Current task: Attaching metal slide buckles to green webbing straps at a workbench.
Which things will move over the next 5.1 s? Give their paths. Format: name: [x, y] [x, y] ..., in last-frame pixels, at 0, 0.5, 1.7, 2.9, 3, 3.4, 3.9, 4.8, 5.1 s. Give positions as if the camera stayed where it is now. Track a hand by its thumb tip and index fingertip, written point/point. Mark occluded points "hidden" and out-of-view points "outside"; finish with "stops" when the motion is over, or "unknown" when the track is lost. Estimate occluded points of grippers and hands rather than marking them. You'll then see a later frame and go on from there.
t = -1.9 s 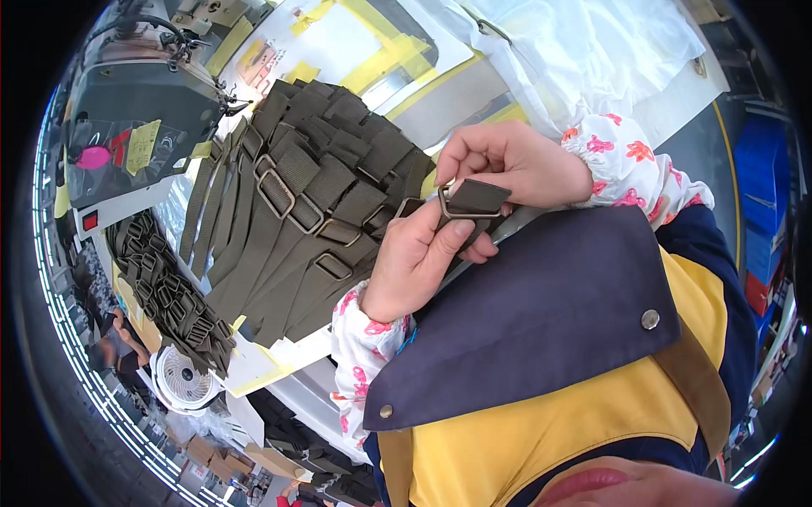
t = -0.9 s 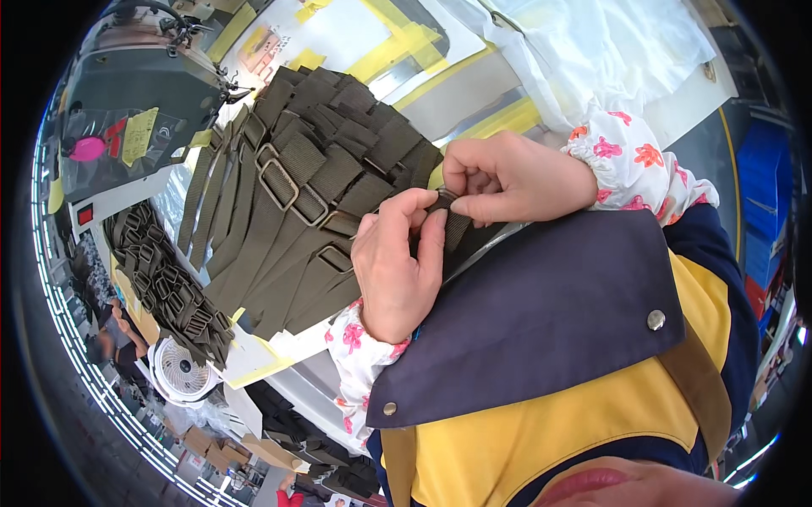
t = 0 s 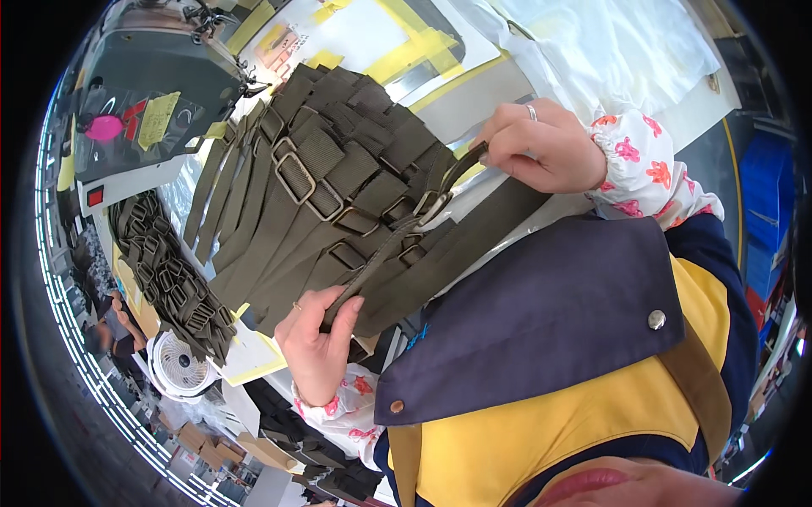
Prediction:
green webbing strap: [396, 241] [270, 225] stops
metal slide buckle: [431, 207] [301, 194] stops
green webbing strap: [459, 247] [459, 247] [500, 240] [507, 226] [506, 225] [490, 211] [493, 192] [475, 216] [486, 238]
metal slide buckle: hidden hidden [513, 55] [518, 191] [522, 195] [512, 182] [484, 214] [473, 219] [459, 265]
left hand: [356, 300]/[340, 291] [309, 274]/[290, 253] [473, 213]/[479, 222] [484, 203]/[483, 200] [479, 203]/[477, 200] [447, 197]/[448, 194] [479, 202]/[462, 177] [466, 214]/[445, 185] [459, 279]/[451, 257]
right hand: [498, 153]/[497, 152] [481, 81]/[467, 69] [552, 83]/[555, 69] [505, 163]/[492, 176] [498, 169]/[487, 183] [497, 151]/[480, 152] [479, 196]/[456, 178] [486, 208]/[477, 198] [495, 205]/[486, 199]

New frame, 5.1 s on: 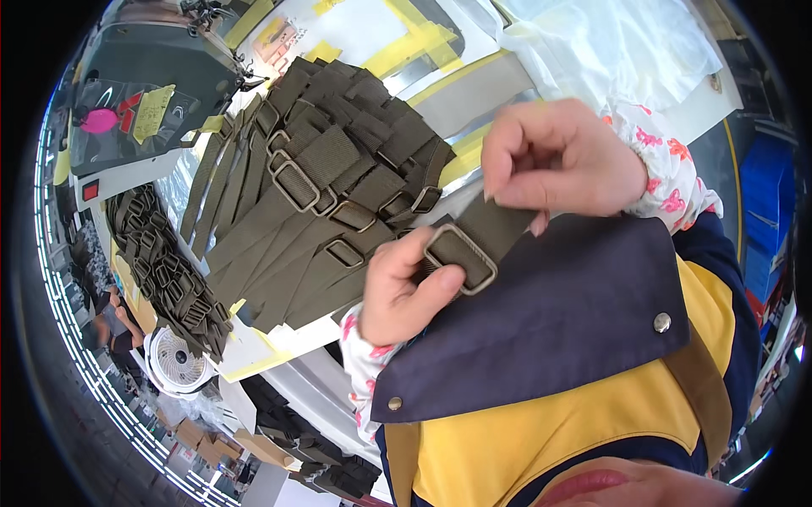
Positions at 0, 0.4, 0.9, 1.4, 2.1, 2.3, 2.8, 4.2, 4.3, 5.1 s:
green webbing strap: [488, 232] [318, 224] stops
metal slide buckle: [461, 259] [356, 184] stops
green webbing strap: hidden [457, 256] [517, 191] [516, 189] [502, 204] [498, 200] [490, 202] [497, 203] [519, 200] [477, 219]
metal slide buckle: hidden hidden hidden outside [523, 94] [529, 126] [530, 165] [524, 181] [507, 196] [469, 190]
left hand: [461, 273]/[452, 250] [237, 266]/[229, 258] [496, 222]/[510, 176] [502, 219]/[507, 183] [476, 207]/[470, 193] [475, 203]/[469, 191] [468, 198]/[467, 183] [477, 204]/[474, 186] [487, 207]/[481, 178] [460, 213]/[453, 212]
right hand: [501, 198]/[491, 191] [458, 48]/[433, 36] [500, 5]/outside [501, 12]/[513, 5] [544, 107]/[552, 101] [547, 131]/[535, 130] [554, 158]/[540, 168] [531, 175]/[526, 168] [517, 185]/[513, 179] [485, 199]/[487, 189]

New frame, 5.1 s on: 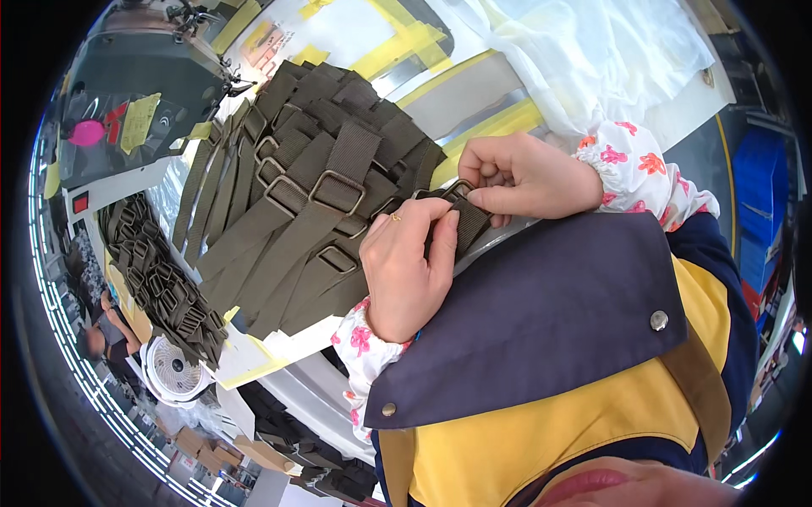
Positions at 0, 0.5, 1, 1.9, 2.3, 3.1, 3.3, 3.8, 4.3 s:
green webbing strap: [467, 223] [500, 239] [489, 233] [244, 220] stops
metal slide buckle: [458, 193] [453, 223] [447, 261] [253, 131] stops
green webbing strap: hidden hidden hidden [492, 199] [508, 202] [469, 241] [456, 220] [453, 210] [501, 247]
metal slide buckle: hidden hidden hidden hidden hidden [509, 53] [511, 71] [498, 157] [512, 228]
left hand: [450, 216]/[443, 216] [482, 223]/[477, 214] [491, 264]/[471, 206] [474, 243]/[479, 211] [488, 221]/[494, 203] [487, 272]/[450, 247] [464, 225]/[449, 196] [436, 204]/[433, 194] [490, 234]/[487, 228]
right hand: [475, 201]/[477, 191] [515, 224]/[501, 205] [505, 222]/[506, 210] outside outside [516, 58]/[514, 50] [539, 83]/[521, 80] [505, 157]/[495, 143] [514, 204]/[498, 197]

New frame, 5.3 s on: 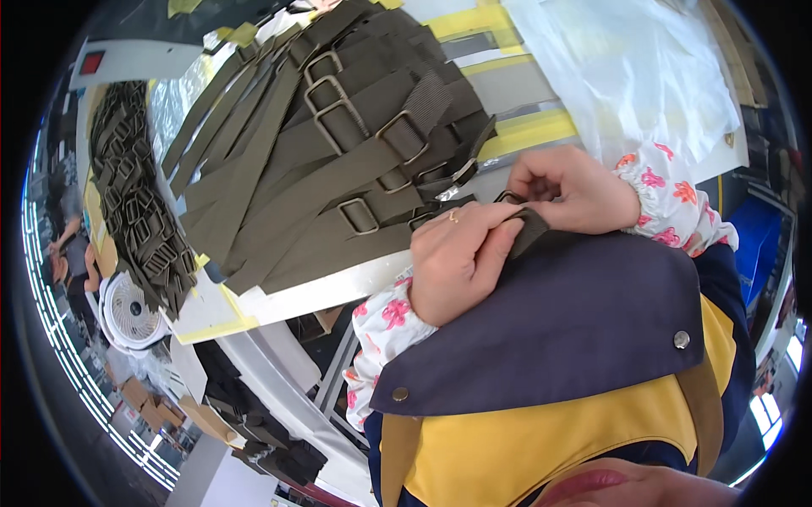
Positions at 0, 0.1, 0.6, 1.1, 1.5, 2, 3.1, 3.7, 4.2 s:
green webbing strap: [525, 231] [519, 225] [509, 230] [449, 231] [318, 193] stops
metal slide buckle: [510, 200] [510, 194] [515, 219] [517, 192] [393, 167] stops
green webbing strap: hidden hidden hidden hidden [377, 235] [377, 235] [444, 235] [424, 203] [475, 233]
metal slide buckle: hidden hidden hidden [426, 228] [426, 228] [426, 228] hidden [500, 166] [475, 222]
left hand: [511, 222]/[513, 208] [501, 215]/[500, 205] [504, 210]/[490, 170] [383, 292]/[362, 284] [361, 218]/[324, 199] [363, 198]/[345, 180] [439, 272]/[443, 254] [419, 210]/[409, 185] [455, 205]/[454, 197]
right hand: [525, 206]/[522, 196] [529, 209]/[529, 199] [529, 215]/[531, 202] [565, 160]/[567, 158] [486, 143]/[461, 113] [462, 148]/[417, 127] [476, 216]/[452, 196] [514, 198]/[457, 141] [493, 191]/[451, 165]

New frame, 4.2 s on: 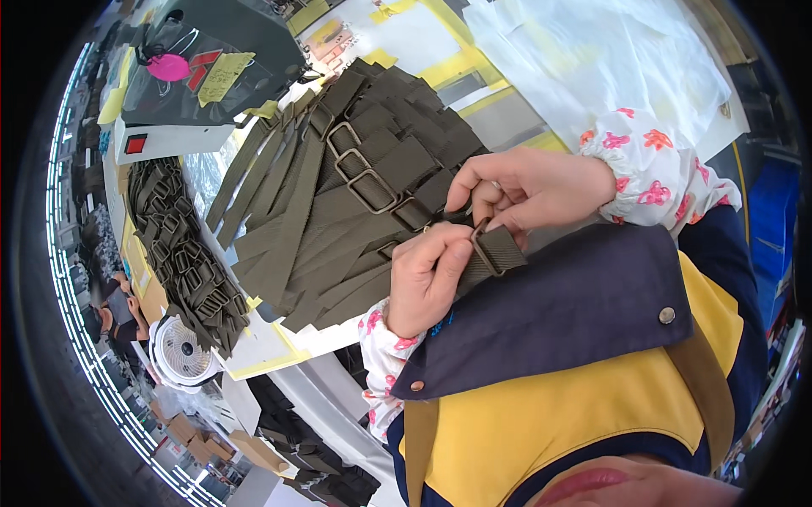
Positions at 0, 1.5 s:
green webbing strap: [488, 259] [440, 260]
metal slide buckle: [488, 248] [470, 242]
left hand: [465, 238]/[464, 231] [439, 270]/[421, 256]
right hand: [495, 221]/[458, 205] [511, 179]/[503, 170]

